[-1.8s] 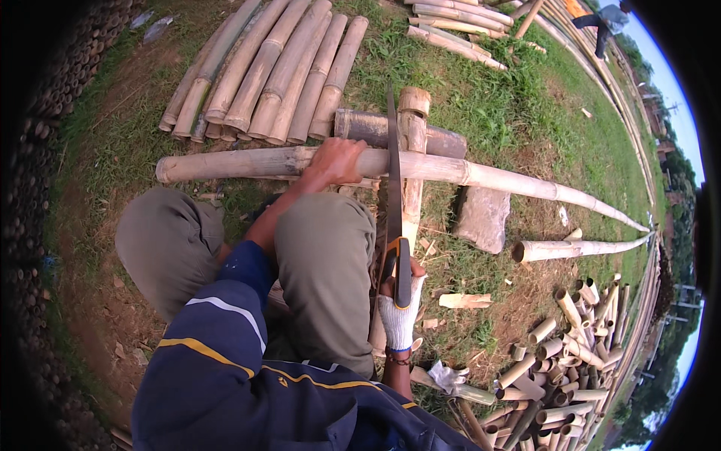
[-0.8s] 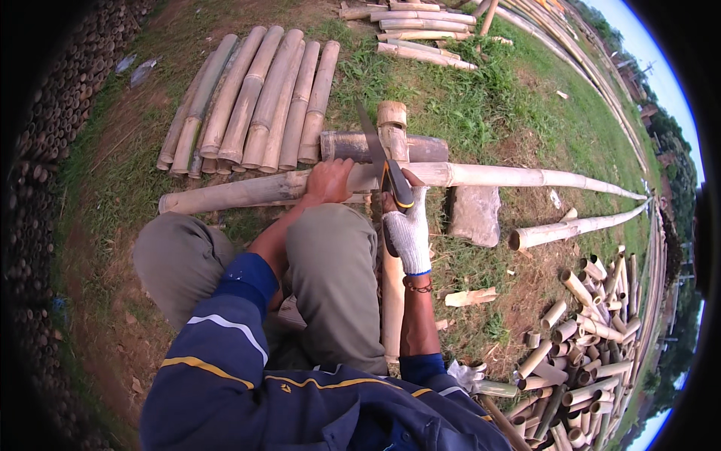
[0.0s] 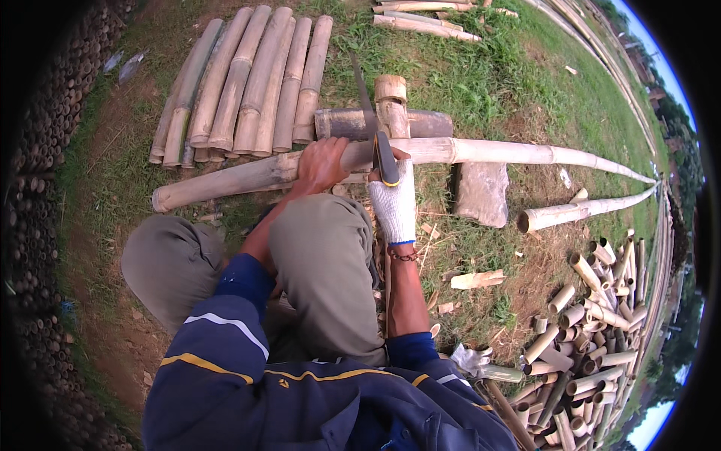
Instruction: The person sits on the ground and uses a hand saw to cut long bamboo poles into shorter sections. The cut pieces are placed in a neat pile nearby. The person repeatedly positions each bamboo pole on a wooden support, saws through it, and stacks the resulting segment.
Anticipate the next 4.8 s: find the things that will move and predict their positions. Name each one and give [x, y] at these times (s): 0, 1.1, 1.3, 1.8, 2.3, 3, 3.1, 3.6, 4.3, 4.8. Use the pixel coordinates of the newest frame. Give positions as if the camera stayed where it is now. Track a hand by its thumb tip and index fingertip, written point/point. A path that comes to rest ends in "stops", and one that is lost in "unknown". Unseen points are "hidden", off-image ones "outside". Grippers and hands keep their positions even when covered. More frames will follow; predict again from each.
hand saw with black and yellow handle: [374, 129] [402, 262] [370, 149] [388, 245] [380, 215] [372, 179] stops
long bamboo pole: [453, 150] [449, 158] [438, 149] stops
right hand: [377, 184]/[388, 161] [380, 331]/[394, 300] [367, 210]/[383, 182] [378, 313]/[394, 282] [375, 277]/[392, 247] [373, 263]/[393, 240] [390, 268]/[413, 251] [404, 261]/[409, 261] stops

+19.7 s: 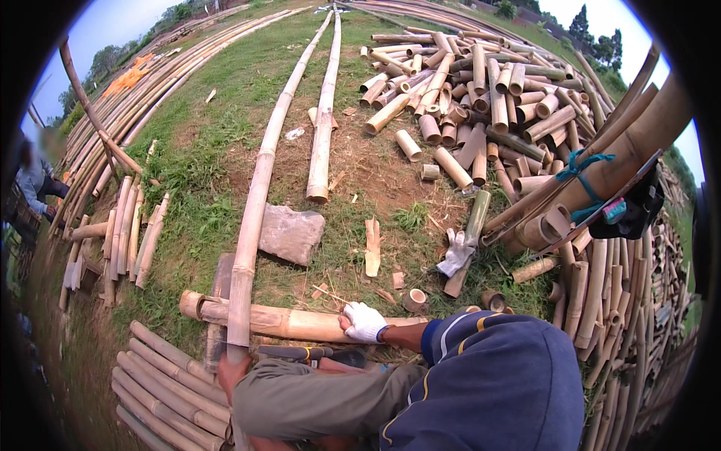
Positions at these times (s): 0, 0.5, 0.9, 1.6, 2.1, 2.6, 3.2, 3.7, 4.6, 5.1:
hand saw with black and yellow handle: [252, 348] [252, 348] [256, 349] [229, 347] [301, 365] [247, 351] [229, 343] [227, 342] [253, 353] [220, 342]
right hand: [340, 320]/[344, 312] [341, 321]/[341, 312] [324, 362]/[305, 346] [264, 350]/[244, 331] [388, 361]/[360, 339] [298, 353]/[275, 337] [272, 342]/[253, 330] [269, 344]/[251, 330] [311, 356]/[287, 339] [261, 347]/[243, 334]

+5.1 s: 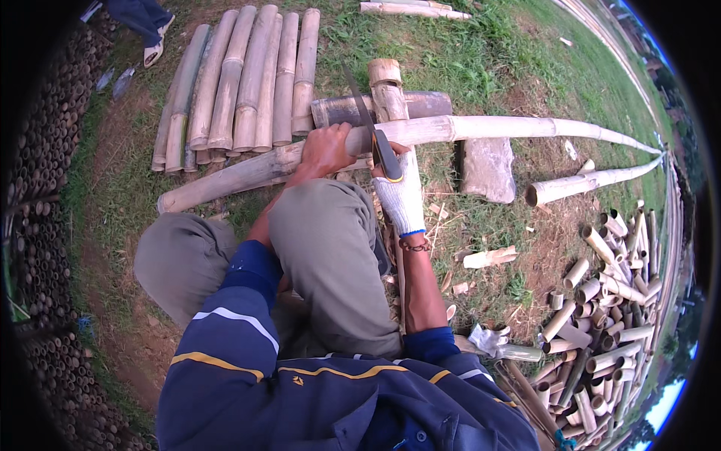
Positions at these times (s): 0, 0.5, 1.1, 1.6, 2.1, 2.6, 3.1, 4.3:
hand saw with black and yellow handle: [370, 124] [379, 169] [379, 189] [392, 254] [381, 207] [370, 139] [379, 185] [380, 230]
right hand: [379, 174]/[387, 148] [382, 225]/[396, 199] [384, 246]/[396, 219] [397, 331]/[412, 306] [385, 273]/[400, 245] [371, 199]/[384, 171] [383, 239]/[394, 213] [388, 303]/[400, 276]

